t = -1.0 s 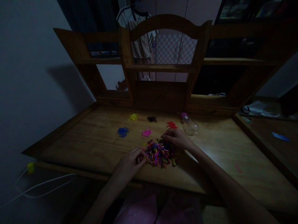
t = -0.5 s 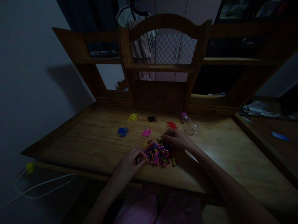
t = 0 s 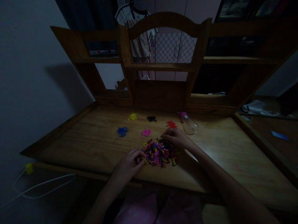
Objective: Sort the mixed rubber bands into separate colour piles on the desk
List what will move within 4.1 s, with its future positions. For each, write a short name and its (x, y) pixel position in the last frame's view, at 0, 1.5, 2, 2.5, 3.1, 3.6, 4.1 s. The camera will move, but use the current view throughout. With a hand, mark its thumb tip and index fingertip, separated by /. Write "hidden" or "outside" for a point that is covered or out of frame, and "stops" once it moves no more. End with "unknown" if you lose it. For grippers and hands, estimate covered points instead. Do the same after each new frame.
pink rubber band: hidden (146, 148) (149, 147) (146, 146) (142, 131) (143, 132) hidden
left hand: (143, 160)/(145, 159) (145, 150)/(148, 149) (143, 151)/(150, 148) (143, 148)/(144, 149) (143, 132)/(143, 133) (142, 132)/(143, 132) (143, 149)/(146, 146)

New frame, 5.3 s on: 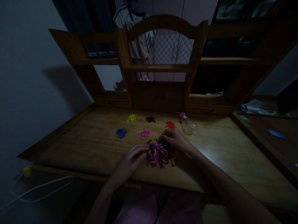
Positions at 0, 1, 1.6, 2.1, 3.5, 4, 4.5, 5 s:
pink rubber band: hidden hidden hidden hidden (146, 156) (143, 149) (149, 146) (152, 148)
left hand: (146, 154)/(150, 150) (147, 166)/(151, 162) (148, 165)/(152, 163) (147, 164)/(150, 164) (143, 159)/(142, 158) (141, 153)/(140, 149) (147, 151)/(146, 146) (151, 150)/(150, 144)
right hand: (163, 136)/(161, 138) (161, 137)/(160, 139) (161, 137)/(160, 139) (161, 137)/(160, 139) (161, 137)/(160, 140) (163, 135)/(161, 137) (156, 143)/(153, 142) (154, 148)/(152, 147)

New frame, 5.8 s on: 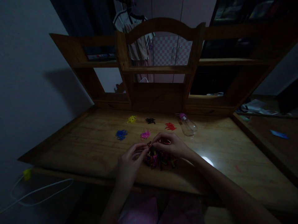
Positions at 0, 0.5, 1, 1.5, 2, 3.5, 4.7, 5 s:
pink rubber band: (149, 147) (144, 132) hidden hidden hidden hidden hidden hidden
red rubber band: hidden hidden hidden hidden hidden (167, 163) (171, 135) (174, 130)
left hand: (147, 149)/(145, 146) (143, 133)/(144, 132) (139, 145)/(141, 143) (141, 162)/(143, 158) (149, 158)/(152, 154) (147, 155)/(151, 152) stops
right hand: (155, 144)/(154, 144) (165, 129)/(163, 134) (168, 142)/(166, 142) (167, 157)/(164, 152) (164, 149)/(165, 148) (171, 166)/(171, 162) (173, 136)/(174, 135) (177, 129)/(177, 129)

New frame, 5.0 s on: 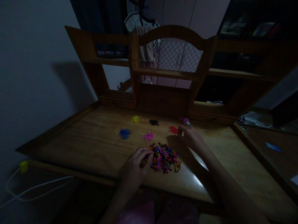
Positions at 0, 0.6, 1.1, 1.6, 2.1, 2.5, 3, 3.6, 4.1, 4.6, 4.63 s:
red rubber band: hidden hidden hidden (164, 143) (170, 135) (171, 133) (177, 133) hidden hidden hidden hidden
left hand: (151, 156)/(155, 155) (149, 155)/(152, 153) (148, 153)/(150, 153) (147, 154)/(150, 153) (142, 151)/(147, 149) (144, 151)/(148, 149) (144, 152)/(148, 150) (144, 153)/(150, 151) (155, 163)/(155, 157) stops
right hand: (181, 133)/(181, 133) (175, 135)/(175, 135) (172, 147)/(168, 146) (169, 144)/(168, 144) (171, 137)/(171, 137) (172, 133)/(172, 134) (179, 131)/(177, 131) (177, 131)/(174, 131) (175, 133)/(171, 132) stops

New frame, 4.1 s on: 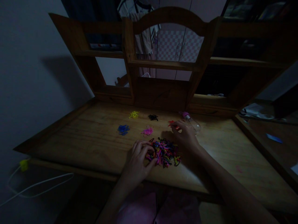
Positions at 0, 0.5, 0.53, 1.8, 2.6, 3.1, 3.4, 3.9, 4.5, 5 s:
red rubber band: hidden hidden hidden (155, 158) (153, 153) (155, 148) (156, 148) (177, 126) hidden hidden
left hand: (154, 158)/(155, 152) (155, 157)/(155, 152) (155, 157)/(154, 152) (155, 157)/(155, 157) (152, 155)/(151, 152) (152, 150)/(153, 148) (154, 151)/(153, 148) (151, 158)/(153, 154) (153, 159)/(154, 154) (150, 155)/(153, 154)
right hand: (174, 127)/(170, 127) (174, 127)/(170, 127) (174, 127)/(170, 127) (174, 128)/(169, 128) (172, 128)/(170, 127) (159, 151)/(154, 146) (160, 145)/(159, 144) (180, 125)/(178, 126) stops

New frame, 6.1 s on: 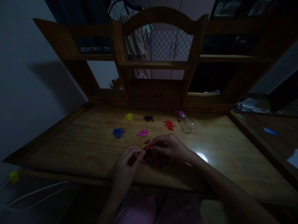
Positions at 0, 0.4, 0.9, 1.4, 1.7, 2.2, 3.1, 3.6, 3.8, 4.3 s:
red rubber band: (146, 149) (172, 125) hidden hidden hidden hidden hidden hidden hidden hidden
red rubber band: hidden hidden hidden (154, 155) (152, 151) (150, 145) hidden hidden hidden hidden
black rubber band: hidden hidden hidden hidden hidden hidden hidden (144, 151) (148, 144) (156, 135)
left hand: (144, 154)/(144, 154) (142, 153)/(144, 154) (144, 155)/(145, 155) (154, 158)/(155, 155) (150, 153)/(150, 151) (146, 150)/(145, 145) (140, 156)/(140, 148) (143, 154)/(145, 149) (146, 146)/(150, 142) (154, 138)/(156, 139)
right hand: (155, 148)/(150, 147) (175, 125)/(173, 126) (176, 126)/(172, 127) (173, 125)/(172, 127) (167, 127)/(165, 129) (155, 145)/(152, 144) (168, 131)/(166, 130) (161, 140)/(160, 140) (161, 137)/(161, 138) (165, 130)/(164, 131)

